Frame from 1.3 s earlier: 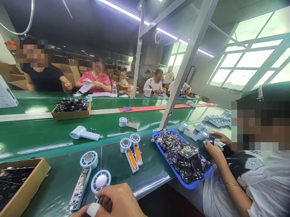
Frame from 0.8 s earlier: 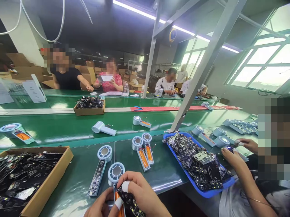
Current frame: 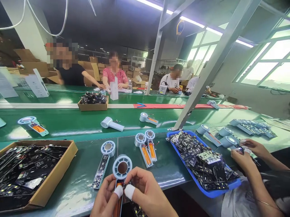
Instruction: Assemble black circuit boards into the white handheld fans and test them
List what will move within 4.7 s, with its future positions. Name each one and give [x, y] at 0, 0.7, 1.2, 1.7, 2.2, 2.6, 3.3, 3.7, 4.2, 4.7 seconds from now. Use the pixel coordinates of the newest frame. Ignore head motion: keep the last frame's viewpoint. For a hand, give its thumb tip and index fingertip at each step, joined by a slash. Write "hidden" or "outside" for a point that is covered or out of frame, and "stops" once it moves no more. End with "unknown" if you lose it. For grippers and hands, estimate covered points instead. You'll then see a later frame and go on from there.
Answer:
pale blue-white handheld fan: [121, 178] [120, 175] [120, 176] [123, 178] [116, 172] [121, 171] [121, 163] [126, 163] stops
black circuit board: [135, 206] [134, 188] [132, 201] [130, 189] [124, 190] [129, 184] [124, 173] [130, 171] stops
left hand: [122, 184]/[120, 175] [123, 181]/[119, 171] [121, 180]/[117, 172] [124, 187]/[121, 174] [122, 178]/[116, 171] [119, 177]/[117, 170] [118, 176]/[119, 168] [103, 187]/[102, 171] [104, 186]/[104, 170] [101, 192]/[101, 176]
right hand: [125, 190]/[126, 184] [132, 193]/[128, 181] [130, 207]/[131, 207] [126, 186]/[133, 206] [121, 206]/[122, 178] [127, 193]/[125, 174] [128, 185]/[129, 164] [134, 182]/[132, 164] [133, 183]/[129, 171] [134, 181]/[130, 164]

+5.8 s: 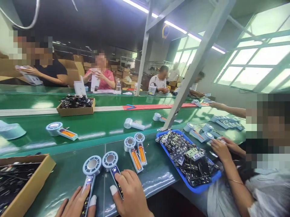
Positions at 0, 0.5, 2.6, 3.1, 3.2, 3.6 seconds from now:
pale blue-white handheld fan: [113, 169] [115, 169] [118, 119] [123, 122] stops
pale blue-white handheld fan: hidden hidden [111, 121] [117, 124] stops
pale blue-white handheld fan: [62, 131] [62, 131] [62, 131] [76, 132] [81, 141] [100, 167]
right hand: [118, 189]/[114, 176] [120, 189]/[113, 176] [106, 124]/[109, 120] [83, 139]/[86, 134] [87, 148]/[89, 146] [121, 175]/[117, 165]

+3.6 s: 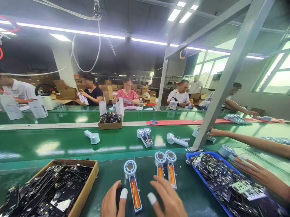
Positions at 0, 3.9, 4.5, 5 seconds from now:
pale blue-white handheld fan: [132, 180] [134, 197] [136, 192] [135, 199]
black circuit board: hidden [112, 213] [127, 208] [121, 215]
left hand: [121, 192]/[120, 182] [122, 206]/[120, 203] [131, 206]/[135, 206] [135, 207]/[134, 216]
right hand: [154, 194]/[149, 182] [137, 197]/[133, 202] [138, 194]/[132, 194] [141, 216]/[129, 204]

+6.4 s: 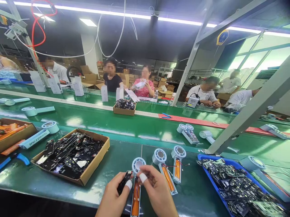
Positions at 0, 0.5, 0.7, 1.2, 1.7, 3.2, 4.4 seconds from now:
pale blue-white handheld fan: [137, 180] [137, 178] [137, 179] [135, 175] [133, 185] [137, 184] [136, 187]
black circuit board: [124, 183] [123, 178] [123, 177] [122, 172] [120, 179] [126, 190] [120, 193]
left hand: [131, 180]/[135, 177] [133, 190]/[143, 186] [133, 181]/[140, 185] [133, 172]/[128, 182] [132, 178]/[124, 192] [122, 199]/[132, 190] [121, 192]/[124, 184]
right hand: [140, 173]/[137, 171] [150, 175]/[144, 168] [150, 175]/[145, 171] [141, 187]/[132, 182] [135, 193]/[130, 181] [139, 188]/[134, 194] [137, 186]/[133, 188]

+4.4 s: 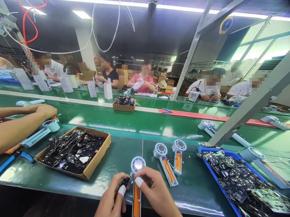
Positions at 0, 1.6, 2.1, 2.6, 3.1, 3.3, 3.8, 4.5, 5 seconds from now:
right hand: [138, 179]/[135, 181] [139, 179]/[135, 183] [139, 179]/[133, 182] [138, 178]/[132, 179] [137, 181]/[129, 180] [150, 195]/[129, 189] [139, 181]/[134, 183] [135, 179]/[131, 181] [140, 184]/[132, 185]

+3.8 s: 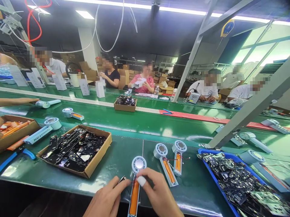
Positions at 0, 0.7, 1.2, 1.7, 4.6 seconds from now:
black circuit board: [121, 181] [124, 186] [126, 188] [131, 184] hidden
left hand: [117, 191]/[131, 182] [123, 188]/[128, 180] [126, 190]/[131, 182] [127, 191]/[132, 182] unknown
right hand: [139, 181]/[135, 182] [136, 179]/[131, 181] [140, 184]/[133, 185] [141, 185]/[134, 186] [147, 179]/[145, 176]

